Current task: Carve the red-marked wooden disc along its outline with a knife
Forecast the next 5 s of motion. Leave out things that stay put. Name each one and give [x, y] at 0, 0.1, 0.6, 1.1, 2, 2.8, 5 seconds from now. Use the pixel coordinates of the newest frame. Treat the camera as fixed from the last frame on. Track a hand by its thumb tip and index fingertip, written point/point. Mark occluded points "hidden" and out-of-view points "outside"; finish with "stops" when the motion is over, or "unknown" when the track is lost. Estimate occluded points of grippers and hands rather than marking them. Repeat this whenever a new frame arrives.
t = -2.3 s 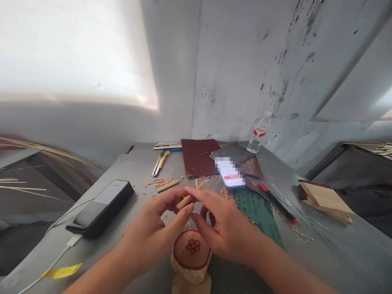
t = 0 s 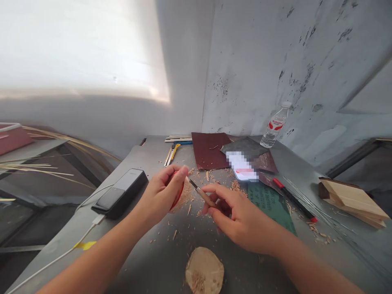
wooden-handled carving knife: [206, 198] [207, 199] [212, 214] [212, 221] hidden hidden [193, 219]
wooden disc with red flower outline: [181, 194] [179, 195] [179, 208] [180, 220] [195, 237] [195, 238] [183, 251]
left hand: [188, 166]/[187, 178] [186, 164]/[183, 186] [197, 180]/[190, 195] [203, 199]/[195, 206] [208, 224]/[204, 228] [208, 223]/[204, 228] [190, 194]/[204, 203]
right hand: [211, 213]/[197, 199] [212, 214]/[197, 203] [206, 215]/[206, 216] [209, 224]/[205, 220] [236, 191]/[235, 234] [225, 204]/[232, 238] [164, 207]/[193, 238]

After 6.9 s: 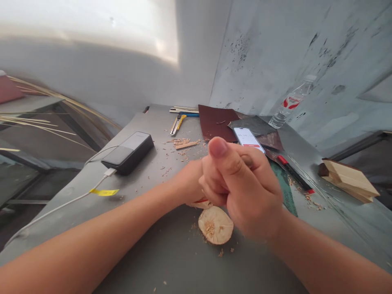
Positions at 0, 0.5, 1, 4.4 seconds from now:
wooden-handled carving knife: [245, 162] hidden hidden [227, 173]
wooden disc with red flower outline: hidden hidden [193, 176] [197, 193]
plain wooden disc: [216, 225] [216, 225] [212, 191] [212, 203]
right hand: [201, 150]/[228, 184] [184, 237]/[227, 220] [216, 207]/[223, 194] [205, 161]/[223, 183]

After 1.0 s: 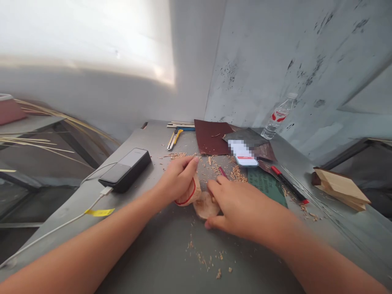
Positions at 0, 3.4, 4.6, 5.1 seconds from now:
wooden-handled carving knife: hidden [217, 188] [226, 193] [218, 189]
wooden disc with red flower outline: [188, 190] [192, 207] stops
plain wooden disc: [207, 205] [207, 218] stops
left hand: [199, 158]/[191, 173] [207, 184]/[199, 192] [204, 190]/[195, 193] unknown
right hand: [211, 222]/[218, 207] [196, 178]/[214, 197] [204, 187]/[221, 209] [204, 176]/[214, 203]

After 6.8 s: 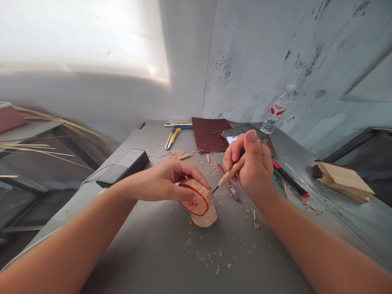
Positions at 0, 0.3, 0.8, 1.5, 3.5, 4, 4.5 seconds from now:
wooden-handled carving knife: [230, 173] [228, 179] [225, 178] [225, 181] [239, 209] [218, 214] [209, 200]
wooden disc with red flower outline: [195, 198] [195, 197] [198, 194] [204, 199] hidden hidden hidden
left hand: [200, 202]/[208, 190] [201, 222]/[205, 196] [201, 218]/[204, 191] [207, 224]/[215, 191] unknown
right hand: [252, 126]/[237, 160] [243, 135]/[231, 168] [240, 133]/[230, 166] [226, 134]/[227, 168] [199, 203]/[219, 220] [195, 208]/[220, 223] [188, 201]/[215, 213]

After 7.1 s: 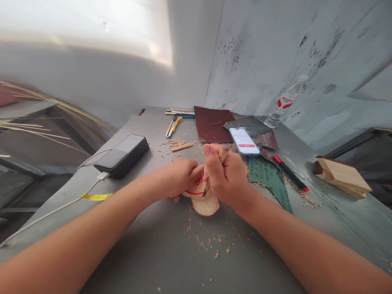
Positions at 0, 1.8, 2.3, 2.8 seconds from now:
wooden-handled carving knife: [219, 161] [214, 200] [208, 199] [210, 199]
left hand: [204, 172]/[195, 182] [216, 177]/[198, 181] stops
right hand: [204, 149]/[214, 175] [248, 203]/[243, 215] [253, 209]/[235, 219] [252, 205]/[232, 213]

